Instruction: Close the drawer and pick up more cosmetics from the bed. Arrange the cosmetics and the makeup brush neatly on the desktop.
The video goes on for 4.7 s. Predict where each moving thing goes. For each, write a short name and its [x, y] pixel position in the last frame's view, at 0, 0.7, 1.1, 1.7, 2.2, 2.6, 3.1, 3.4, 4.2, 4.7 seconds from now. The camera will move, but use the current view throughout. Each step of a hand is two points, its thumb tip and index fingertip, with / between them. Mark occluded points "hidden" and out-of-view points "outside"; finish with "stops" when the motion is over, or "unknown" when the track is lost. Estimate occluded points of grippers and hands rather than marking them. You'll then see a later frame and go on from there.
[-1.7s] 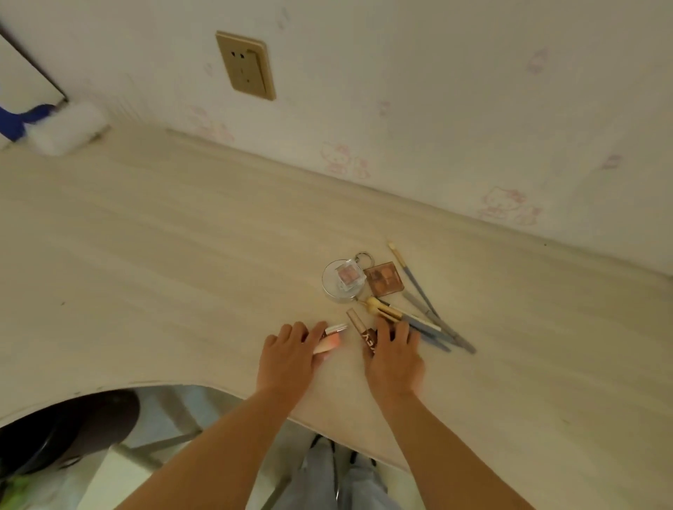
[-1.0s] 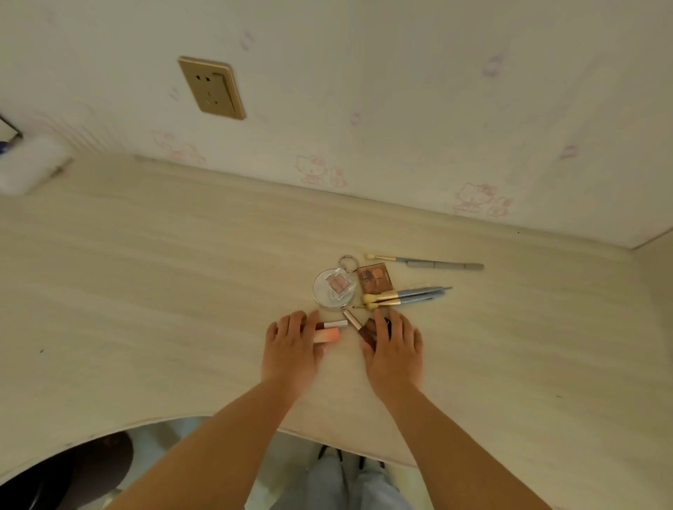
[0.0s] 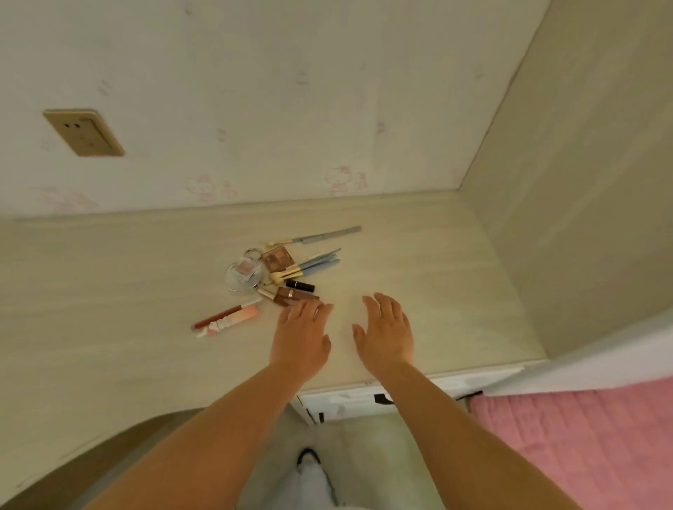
left hand: [327, 328]/[331, 297] [539, 479]/[558, 442] outside unknown
right hand: [353, 318]/[364, 289] [603, 486]/[623, 457] outside unknown

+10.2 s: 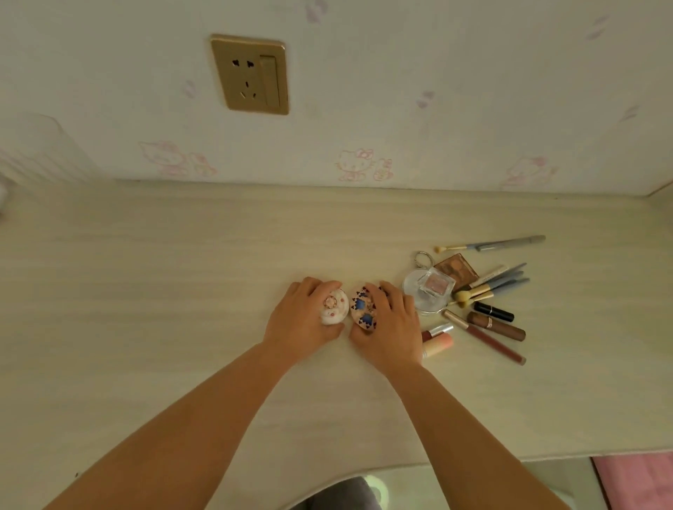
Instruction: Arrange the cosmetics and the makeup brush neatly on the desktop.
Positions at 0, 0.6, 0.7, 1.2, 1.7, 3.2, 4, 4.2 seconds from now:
small white floral compact: [333, 307] [323, 305] [324, 305] [282, 312] [272, 337] [274, 329] [266, 307] [259, 297]
left hand: [341, 324]/[337, 280] [335, 314]/[324, 269] [330, 314]/[325, 268] [305, 318]/[275, 274] [294, 354]/[272, 311] [287, 327]/[273, 301] [278, 310]/[257, 280] [277, 302]/[256, 268]
right hand: [354, 324]/[368, 286] [354, 308]/[369, 278] [354, 309]/[368, 282] [299, 322]/[301, 297] [280, 326]/[269, 304] [284, 309]/[273, 305] [296, 301]/[289, 280] [273, 307]/[266, 282]

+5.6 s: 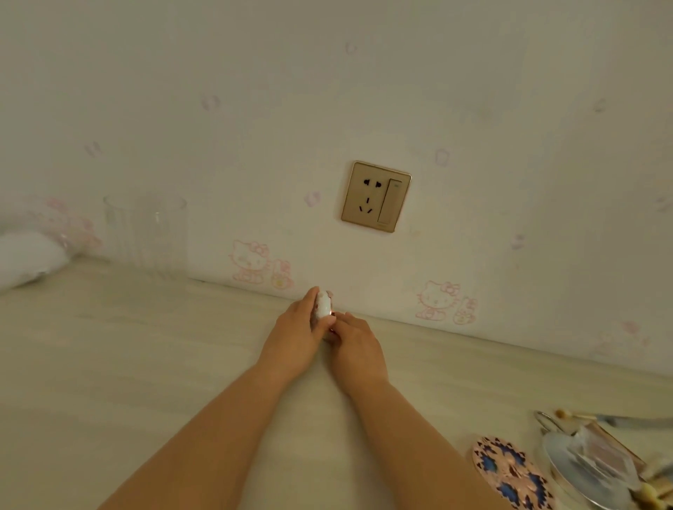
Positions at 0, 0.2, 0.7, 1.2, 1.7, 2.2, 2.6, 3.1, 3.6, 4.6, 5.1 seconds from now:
rose-gold compact with blue pattern: [512, 476] [512, 476] [512, 476] [512, 476] [512, 476] [512, 476] [452, 435] [368, 441] [340, 449] [370, 454] [371, 468]
left hand: [333, 314]/[320, 285] [326, 305]/[315, 281] [324, 301]/[314, 295] [319, 305]/[289, 288] [418, 444]/[417, 419] [514, 489]/[495, 417] [499, 478]/[429, 384] [390, 500]/[365, 384] [344, 411]/[354, 407] outside/[377, 397] outside/[377, 409]
right hand: [332, 328]/[320, 316] [328, 322]/[318, 311] [326, 321]/[317, 312] [352, 332]/[346, 300] [435, 469]/[423, 440] outside/[559, 457] [533, 487]/[544, 424] [391, 423]/[349, 384] outside/[348, 398] [399, 435]/[342, 413] [402, 459]/[332, 431]

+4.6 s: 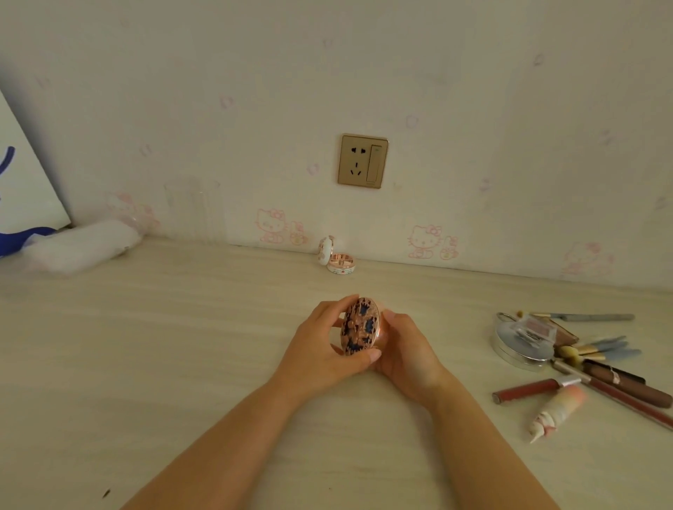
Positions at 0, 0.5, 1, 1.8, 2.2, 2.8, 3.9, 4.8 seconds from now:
rose-gold compact with blue pattern: [361, 326] [361, 331] [366, 327] [358, 329] [358, 333] [373, 320] [390, 269] [391, 268]
left hand: [380, 353]/[362, 291] [378, 361]/[363, 300] [373, 345]/[359, 295] [371, 344]/[351, 298] [355, 335]/[339, 291] [365, 316]/[360, 317] [381, 271]/[379, 271] [378, 265]/[368, 262]
right hand: [377, 311]/[344, 310] [377, 320]/[336, 314] [377, 313]/[337, 312] [362, 341]/[361, 342] [359, 348]/[356, 332] [386, 332]/[375, 323] [399, 279]/[395, 276] [407, 282]/[399, 265]

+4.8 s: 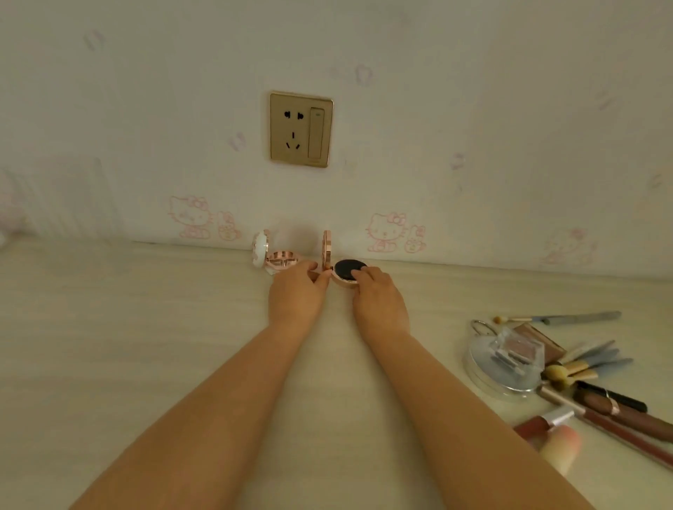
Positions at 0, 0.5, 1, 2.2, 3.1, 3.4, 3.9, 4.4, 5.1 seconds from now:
round silver compact: [504, 365] [504, 365] [484, 354] [336, 332] [333, 369] [335, 370] [333, 364] [333, 369] [331, 345]
small clear square eyeshadow case: [519, 349] [519, 349] [510, 349] [504, 384] stops
left hand: [327, 266]/[317, 261] [427, 357]/[426, 336] [500, 366]/[482, 322] [338, 312]/[357, 327] [344, 417]/[333, 321] [346, 419]/[339, 325] [353, 419]/[341, 316] [351, 419]/[339, 324] [332, 368]/[303, 283]
right hand: [364, 285]/[355, 263] [456, 358]/[453, 324] [501, 346]/[511, 314] [310, 365]/[345, 294] [349, 344]/[316, 339] [353, 348]/[321, 342] [346, 349]/[318, 339] [345, 351]/[312, 343] [364, 329]/[320, 327]

